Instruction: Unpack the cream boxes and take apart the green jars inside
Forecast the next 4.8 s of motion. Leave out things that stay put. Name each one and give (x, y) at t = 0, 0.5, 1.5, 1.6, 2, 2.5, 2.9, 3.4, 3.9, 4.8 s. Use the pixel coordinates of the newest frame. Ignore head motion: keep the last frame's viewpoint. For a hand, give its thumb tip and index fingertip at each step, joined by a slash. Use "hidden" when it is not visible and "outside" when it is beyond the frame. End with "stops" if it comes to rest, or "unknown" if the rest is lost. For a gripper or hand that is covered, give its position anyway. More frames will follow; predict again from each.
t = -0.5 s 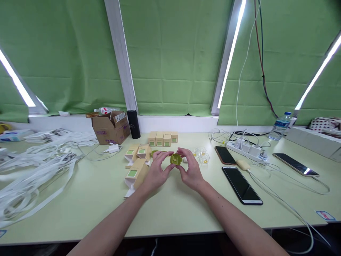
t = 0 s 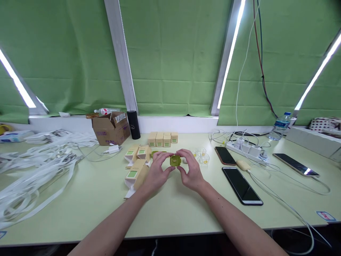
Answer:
small green jar shell: (175, 161) (174, 162) (175, 162) (175, 162) (176, 162) (176, 161) (175, 160) (164, 153) (161, 151) (158, 149)
left hand: (173, 165)/(174, 156) (174, 167)/(175, 157) (174, 166)/(177, 158) (174, 166)/(176, 157) (174, 166)/(175, 156) (174, 166)/(175, 156) (172, 164)/(173, 155) (165, 157)/(163, 148) (161, 152)/(160, 155) (156, 151)/(157, 153)
right hand: (180, 166)/(176, 154) (180, 163)/(174, 161) (181, 161)/(177, 164) (181, 161)/(177, 164) (181, 161)/(178, 165) (182, 162)/(178, 166) (181, 162)/(178, 166) (184, 158)/(181, 160) (178, 160)/(175, 163) (176, 176)/(172, 177)

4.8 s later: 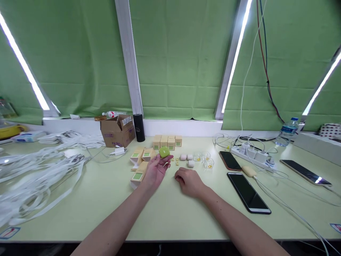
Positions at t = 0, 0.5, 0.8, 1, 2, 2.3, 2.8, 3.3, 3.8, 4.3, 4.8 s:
small green jar shell: (164, 151) (167, 156) (166, 163) (167, 163) (168, 164) (167, 163) (167, 163) (167, 163) (167, 163) (167, 163) hidden
cream box with green label: (178, 142) (178, 142) (178, 142) (178, 142) (178, 142) (178, 142) (178, 142) (179, 141) (180, 143) (178, 166) (177, 171)
left hand: (161, 153)/(163, 156) (166, 160)/(168, 162) (164, 164)/(165, 171) (163, 165)/(165, 172) (164, 165)/(164, 170) (169, 167)/(170, 170) (172, 175)/(173, 177) (172, 176)/(173, 178) (172, 175)/(173, 178) (173, 169)/(172, 155) (171, 176)/(175, 158)
right hand: (181, 179)/(177, 181) (181, 179)/(176, 180) (180, 179)/(176, 180) (180, 179)/(176, 181) (181, 180)/(176, 181) (182, 176)/(178, 177) (186, 146)/(182, 142) (181, 145)/(180, 138) (184, 142)/(183, 138) (182, 168)/(182, 158) (181, 180)/(182, 168)

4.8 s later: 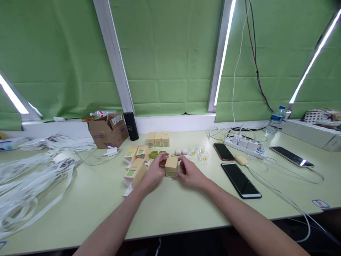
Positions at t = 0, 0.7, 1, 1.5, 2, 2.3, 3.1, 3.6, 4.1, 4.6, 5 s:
cream box with green label: (171, 167) (173, 166) (173, 166) (174, 165) (174, 165) (174, 164) (173, 160) stops
left hand: (167, 173)/(170, 154) (164, 168)/(170, 157) (166, 167)/(170, 157) (165, 166)/(168, 159) (166, 170)/(167, 158) (167, 170)/(168, 160) (170, 168)/(172, 157) (171, 168)/(175, 159) (171, 170)/(176, 161) (171, 169)/(175, 159) (170, 167)/(172, 156)
right hand: (177, 175)/(177, 163) (178, 173)/(178, 161) (178, 172)/(178, 161) (183, 168)/(180, 161) (183, 169)/(178, 155) (178, 169)/(177, 155) (176, 166)/(178, 155) (179, 165)/(179, 153) (180, 167)/(178, 153) (180, 166)/(179, 152) (183, 161)/(182, 151)

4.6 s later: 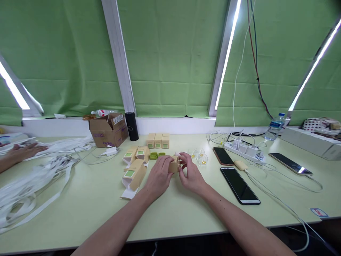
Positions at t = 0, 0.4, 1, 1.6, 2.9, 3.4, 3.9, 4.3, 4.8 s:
green jar in clear holder: hidden hidden (171, 161) (172, 161) (171, 159) (170, 160) (178, 164) (179, 164) (178, 160)
left hand: (170, 172)/(175, 162) (169, 170)/(172, 158) (170, 169)/(170, 157) (170, 168)/(172, 153) (167, 166)/(169, 151) (166, 165)/(168, 151) (171, 168)/(179, 157) (171, 168)/(178, 156) (167, 165)/(173, 152)
right hand: (179, 169)/(179, 154) (182, 164)/(182, 154) (192, 153)/(190, 150) (194, 153)/(192, 150) (186, 163)/(181, 159) (183, 164)/(180, 160) (180, 164)/(179, 163) (180, 162)/(180, 164) (184, 157)/(184, 160)

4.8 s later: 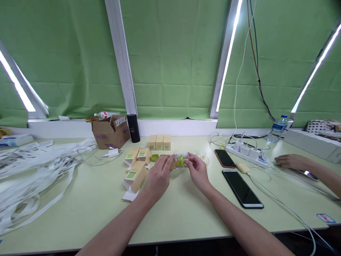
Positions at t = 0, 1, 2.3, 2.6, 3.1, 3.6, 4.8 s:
cream box with green label: (174, 161) (163, 154) (165, 156) (170, 161) (179, 160) stops
green jar in clear holder: (180, 162) (183, 166) (179, 175) stops
left hand: (168, 167)/(175, 154) (164, 158)/(155, 147) (162, 159)/(170, 156) (165, 161)/(171, 158) (167, 159)/(172, 156) (174, 166)/(171, 155) (174, 167)/(169, 158)
right hand: (186, 159)/(186, 163) (186, 158)/(188, 162) (180, 167)/(179, 164) (180, 166)/(178, 161) (182, 164)/(179, 160) (183, 159)/(184, 164) (180, 163)/(180, 161)

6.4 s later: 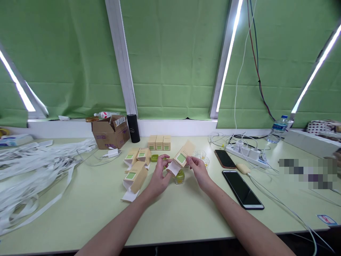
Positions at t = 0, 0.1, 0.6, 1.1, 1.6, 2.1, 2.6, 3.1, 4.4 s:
cream box with green label: (183, 156) (183, 156) (185, 154) (182, 158) (181, 158) (181, 160) (183, 162) (182, 163) (177, 163)
left hand: (174, 168)/(170, 159) (173, 168)/(170, 159) (168, 170)/(174, 170) (173, 169)/(171, 162) (170, 166)/(171, 159) (172, 166)/(172, 160) (171, 163)/(173, 164) (174, 164)/(173, 169) (162, 164)/(170, 167)
right hand: (187, 156)/(184, 163) (187, 156)/(184, 164) (189, 156)/(185, 161) (185, 160)/(181, 160) (185, 160)/(182, 162) (185, 159)/(181, 159) (186, 160)/(184, 157) (185, 161)/(183, 158) (185, 163)/(186, 160)

